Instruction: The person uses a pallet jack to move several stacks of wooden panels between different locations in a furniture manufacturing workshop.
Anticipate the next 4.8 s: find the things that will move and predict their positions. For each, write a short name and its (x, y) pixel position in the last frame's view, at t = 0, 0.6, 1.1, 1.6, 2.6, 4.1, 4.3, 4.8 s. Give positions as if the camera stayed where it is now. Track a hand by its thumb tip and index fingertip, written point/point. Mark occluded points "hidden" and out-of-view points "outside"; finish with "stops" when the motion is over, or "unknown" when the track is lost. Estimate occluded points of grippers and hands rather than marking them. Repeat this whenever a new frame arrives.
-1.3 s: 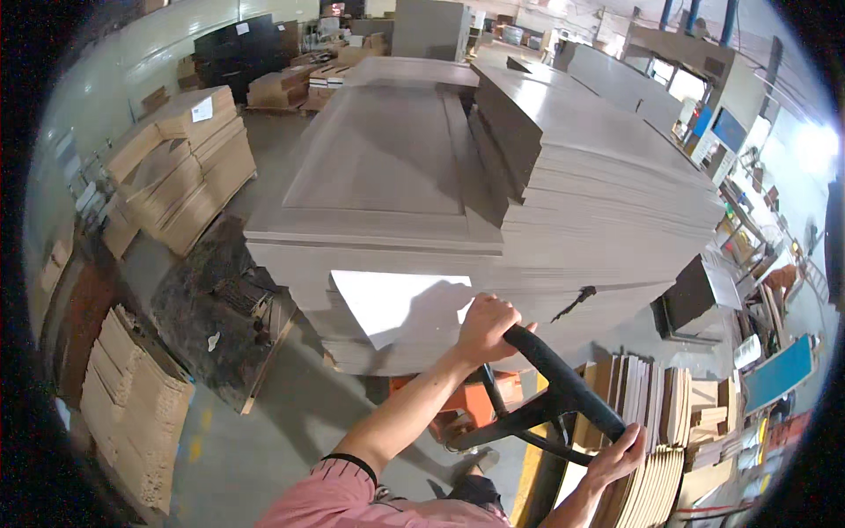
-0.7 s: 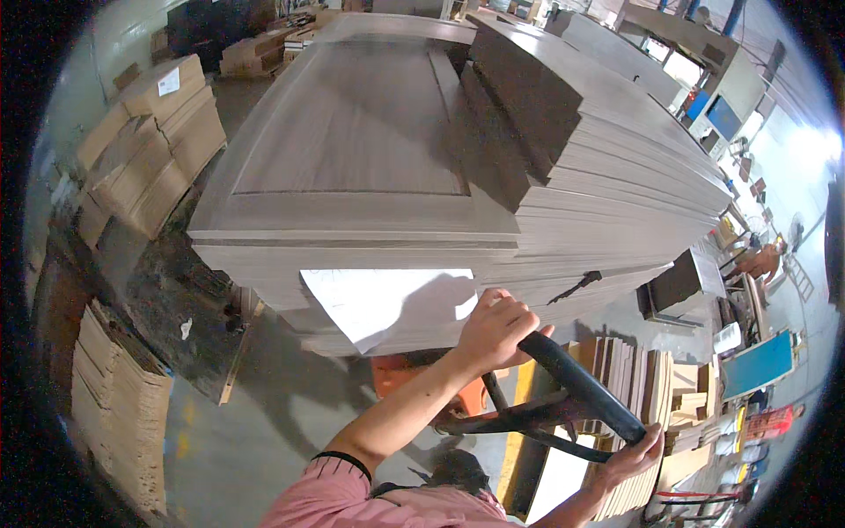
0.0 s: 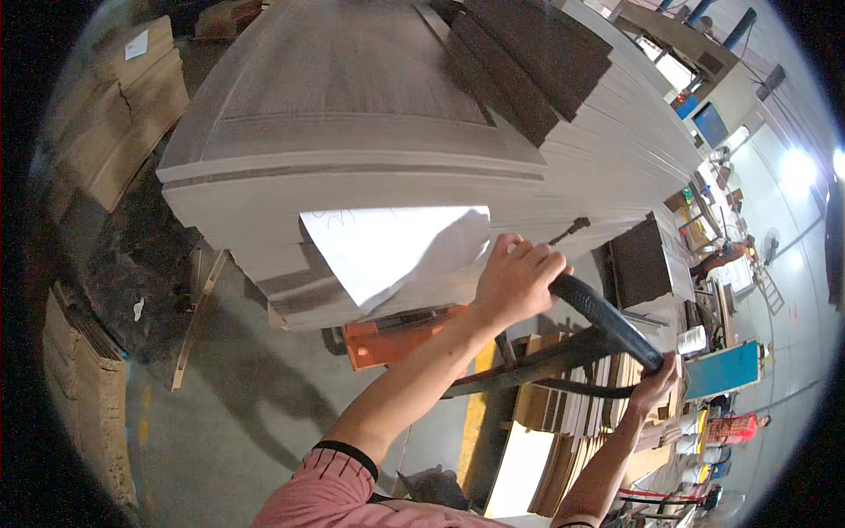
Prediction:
orange pallet jack with black handle: (456, 370) (549, 302) (569, 255) (537, 201) (495, 123) (464, 87) (462, 91) (455, 120)
stack of grey-brown wooden panels with white paper label: (409, 152) (508, 162) (538, 166) (474, 121) (441, 68) (432, 36) (443, 39) (436, 54)
left hand: (572, 272)/(554, 270) (549, 181)/(552, 174) (537, 131)/(528, 121) (538, 105)/(533, 94) (493, 55)/(490, 50) (459, 69)/(458, 62) (433, 69)/(433, 64) (406, 77)/(400, 76)
right hand: (678, 355)/(655, 365) (660, 238)/(644, 255) (641, 172)/(629, 178) (616, 123)/(611, 139) (554, 64)/(546, 74) (462, 44)/(456, 51) (451, 43)/(444, 52) (457, 55)/(448, 62)

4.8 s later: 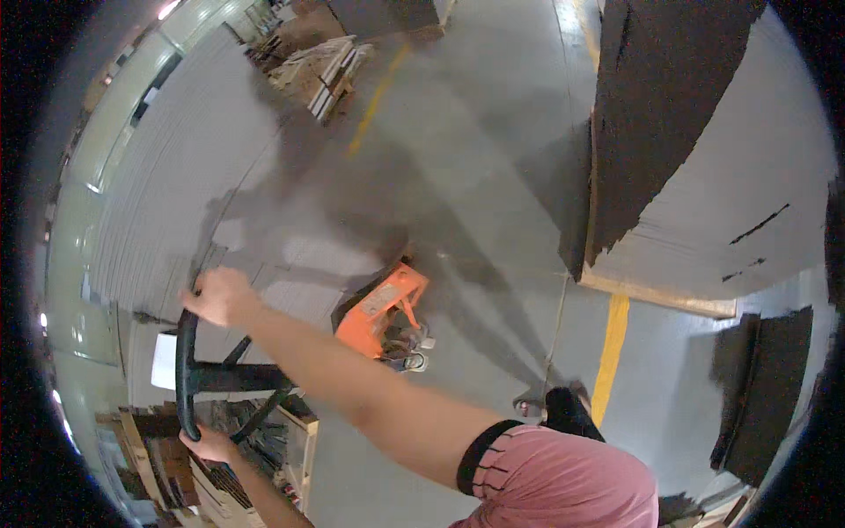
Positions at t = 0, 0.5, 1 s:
orange pallet jack with black handle: (370, 323) (354, 305) (272, 365)
stack of grey-brown wooden panels with white paper label: (224, 218) (220, 227) (189, 289)
left hand: (190, 420)/(186, 427) (195, 415)/(183, 424) (209, 326)/(197, 328)
right hand: (186, 293)/(206, 299) (197, 320)/(217, 321) (237, 260)/(247, 253)

